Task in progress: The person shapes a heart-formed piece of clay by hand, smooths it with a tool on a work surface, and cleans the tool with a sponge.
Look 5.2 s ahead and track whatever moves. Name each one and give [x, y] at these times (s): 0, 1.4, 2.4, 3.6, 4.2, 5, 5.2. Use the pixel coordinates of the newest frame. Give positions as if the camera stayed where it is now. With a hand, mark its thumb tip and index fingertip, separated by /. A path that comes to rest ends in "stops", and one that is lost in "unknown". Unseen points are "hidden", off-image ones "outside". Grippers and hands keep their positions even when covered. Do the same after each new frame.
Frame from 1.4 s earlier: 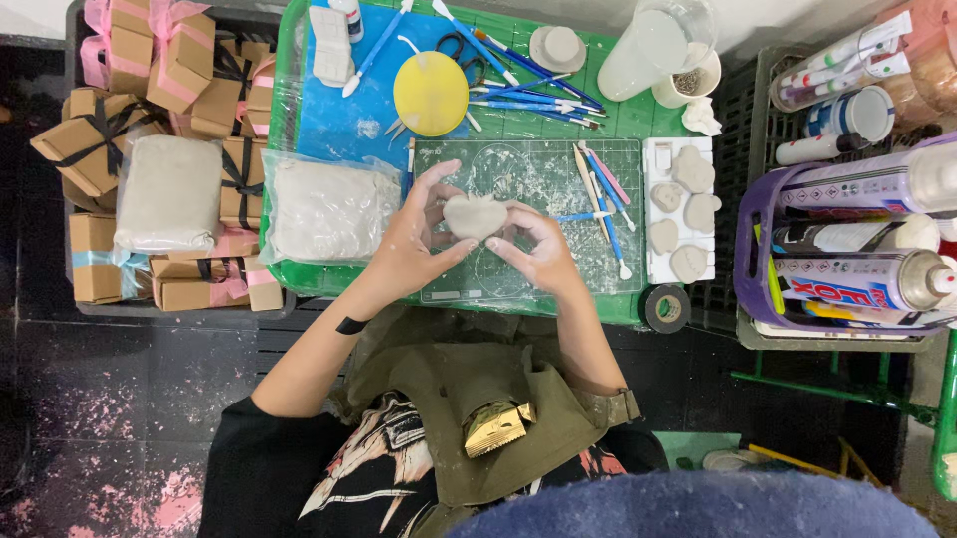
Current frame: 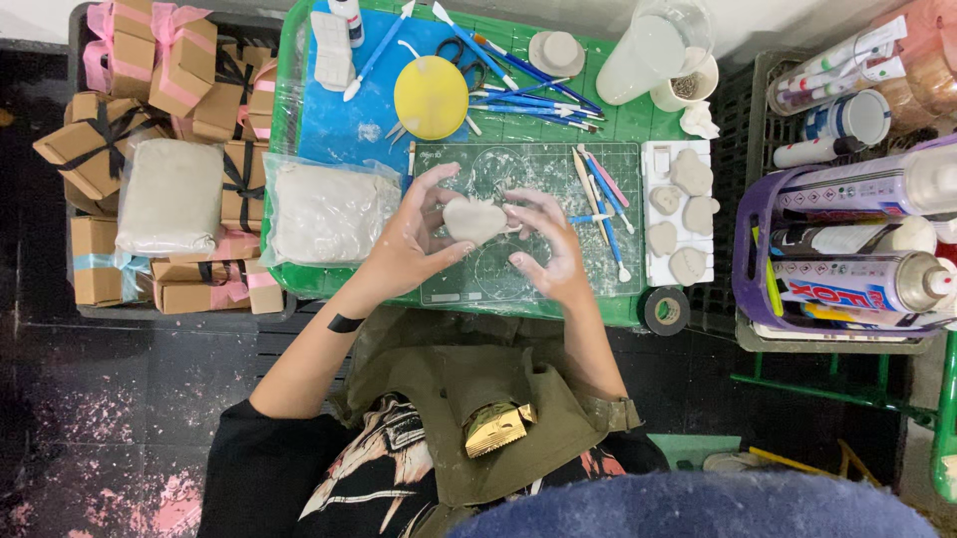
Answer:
heart-shaped clay piece: [474, 220] [331, 126] stops
blue sculpting tool with white tips: [580, 220] [560, 214] [572, 218] [549, 236] [590, 224] [592, 203] [579, 196]
left hand: [468, 252]/[454, 168] [322, 146]/[309, 87] [317, 137]/[326, 108] [485, 223]/[487, 215] [486, 237]/[493, 213] [476, 234]/[489, 205] [480, 230]/[489, 200]
right hand: [509, 258]/[506, 211] [536, 218]/[530, 207] [578, 204]/[582, 200] [528, 227]/[529, 213] [561, 216]/[558, 195] [558, 200]/[547, 195] [553, 199]/[541, 195]

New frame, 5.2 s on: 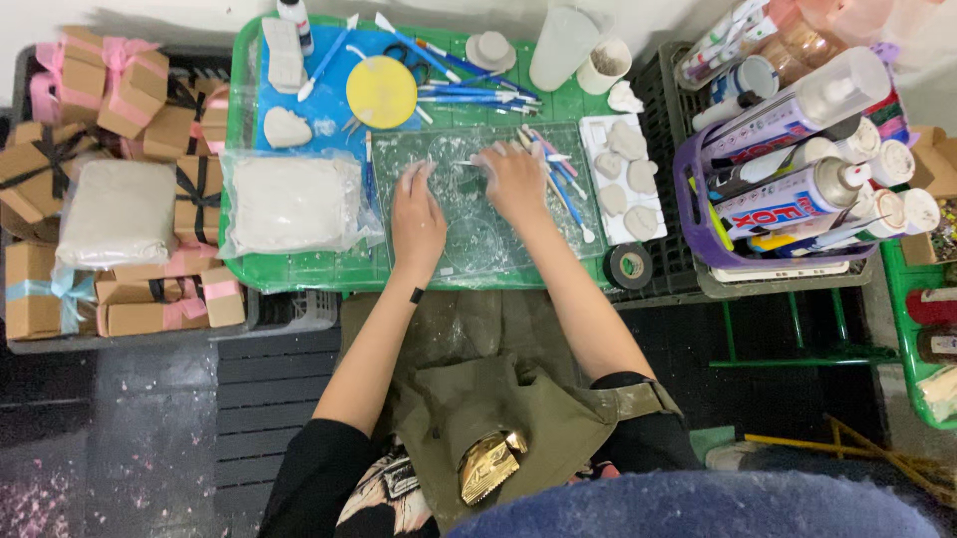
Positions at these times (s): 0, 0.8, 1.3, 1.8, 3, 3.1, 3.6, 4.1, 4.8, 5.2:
blue sculpting tool with white tips: [511, 160] [509, 157] [504, 153] [533, 167] [519, 210] [520, 201] [508, 219] [497, 238] [501, 247] [513, 238]
left hand: [427, 195]/[431, 163] [435, 191]/[431, 162] [427, 194]/[432, 161] [422, 190]/[419, 166] [416, 221]/[437, 192] [418, 225]/[438, 207] [436, 248]/[418, 214] [461, 242]/[443, 203] [440, 222]/[442, 217] [440, 232]/[443, 215]
right hand: [489, 165]/[479, 164] [482, 166]/[474, 164] [477, 162]/[470, 158] [499, 167]/[486, 158] [493, 206]/[469, 196] [491, 198]/[472, 185] [484, 215]/[464, 201] [475, 229]/[467, 213] [478, 244]/[475, 238] [488, 229]/[489, 222]

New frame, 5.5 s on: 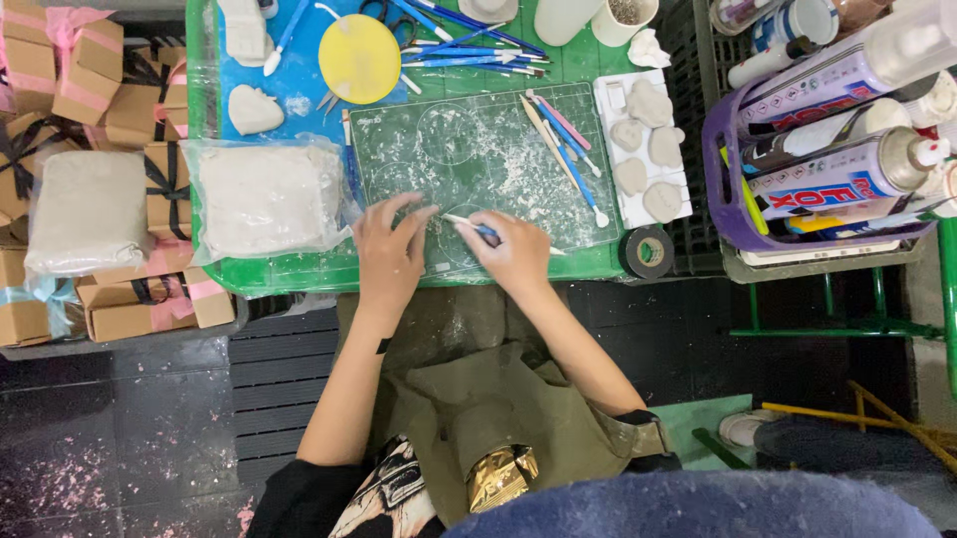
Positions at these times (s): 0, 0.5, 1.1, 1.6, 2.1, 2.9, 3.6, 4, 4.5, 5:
blue sculpting tool with white tips: [498, 236] [503, 234] [508, 241] [614, 217] [588, 170] [589, 147] [593, 159] [596, 173] [570, 222] [567, 244]
left hand: [426, 226]/[433, 209] [458, 242]/[454, 215] [460, 232]/[458, 228] [435, 220]/[435, 203] [431, 219]/[432, 202] [431, 217]/[433, 198] [428, 216]/[431, 197] [432, 227]/[431, 199] [452, 219]/[459, 204] [456, 240]/[449, 201]
right hand: [458, 228]/[471, 225] [472, 232]/[465, 197] [472, 242]/[472, 232] [572, 199]/[575, 191] [546, 154]/[540, 150] [537, 140]/[542, 139] [539, 149]/[536, 149] [543, 163]/[544, 160] [535, 203]/[535, 195] [541, 217]/[535, 211]

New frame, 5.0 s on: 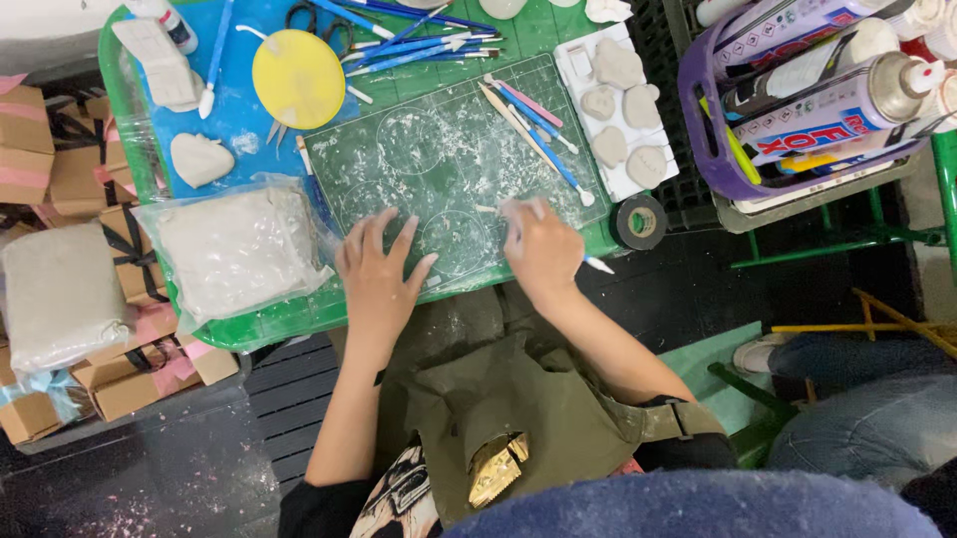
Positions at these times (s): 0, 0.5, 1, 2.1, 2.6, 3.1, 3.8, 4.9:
blue sculpting tool with white tips: [544, 236] [544, 221] [548, 187] [393, 188] [503, 164] [548, 222] [539, 197] [520, 117]
left hand: [431, 258]/[413, 222] [405, 249]/[401, 219] [482, 265]/[409, 233] [308, 293]/[302, 281] [407, 300]/[392, 277] [455, 267]/[428, 227] [436, 242]/[418, 206] [380, 250]/[372, 218]
right hand: [512, 214]/[505, 209] [505, 199]/[497, 194] [493, 171]/[494, 167] [387, 257]/[372, 258] [460, 205]/[449, 204] [499, 254]/[500, 248] [495, 239]/[489, 240] [450, 117]/[455, 116]

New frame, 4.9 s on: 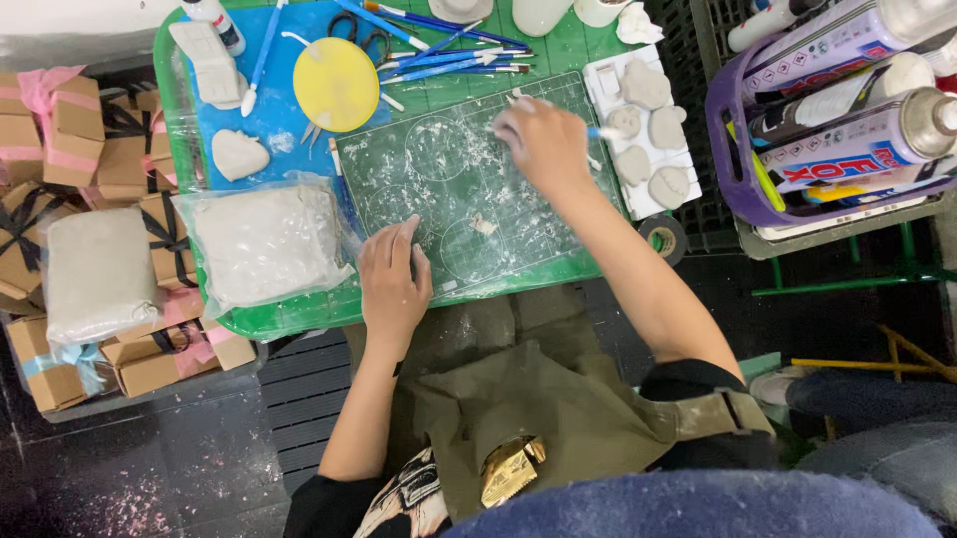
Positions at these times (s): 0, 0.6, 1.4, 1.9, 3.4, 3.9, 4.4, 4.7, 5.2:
blue sculpting tool with white tips: [564, 133] [524, 93] [468, 123] [436, 108] [416, 170] [518, 274] [561, 236] [549, 207] [564, 194]
left hand: [416, 249]/[413, 218] [411, 247]/[409, 217] [399, 245]/[392, 212] [391, 248]/[387, 210] [367, 254]/[376, 240] [369, 261]/[376, 245] [431, 262]/[419, 226] [487, 274]/[457, 223] [494, 264]/[460, 207]
right hand: [496, 128]/[500, 127] [468, 118]/[471, 117] [429, 162]/[424, 171] [402, 162]/[401, 159] [420, 233]/[412, 238] [469, 285]/[463, 278] [507, 253]/[511, 248] [495, 236]/[496, 231] [510, 207]/[508, 199]

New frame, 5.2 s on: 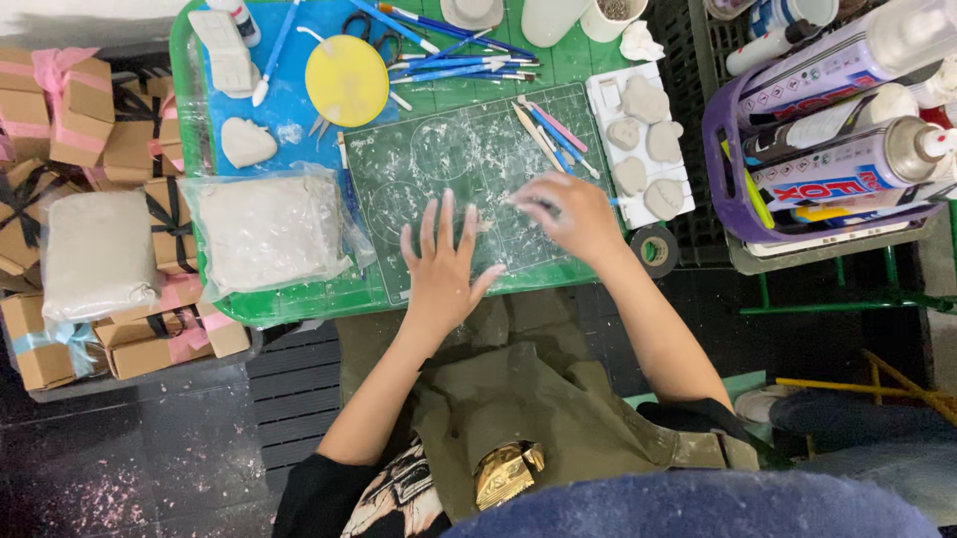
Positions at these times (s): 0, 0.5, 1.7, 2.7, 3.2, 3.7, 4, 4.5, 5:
blue sculpting tool with white tips: [574, 202] [551, 202] [577, 189] stops
round yellow sponge: [347, 81] [347, 81] outside outside outside [538, 113] [510, 172] [511, 165] [504, 177]
left hand: [501, 268]/[470, 210] [428, 243]/[418, 207] [432, 235]/[421, 200] [435, 234]/[423, 200] [432, 234]/[420, 200] [429, 233]/[413, 199] stops
right hand: [519, 212]/[518, 205] [518, 199]/[514, 188] outside outside outside [581, 97]/[551, 71] [533, 153]/[537, 143] [480, 174]/[522, 125] [484, 184]/[516, 135]

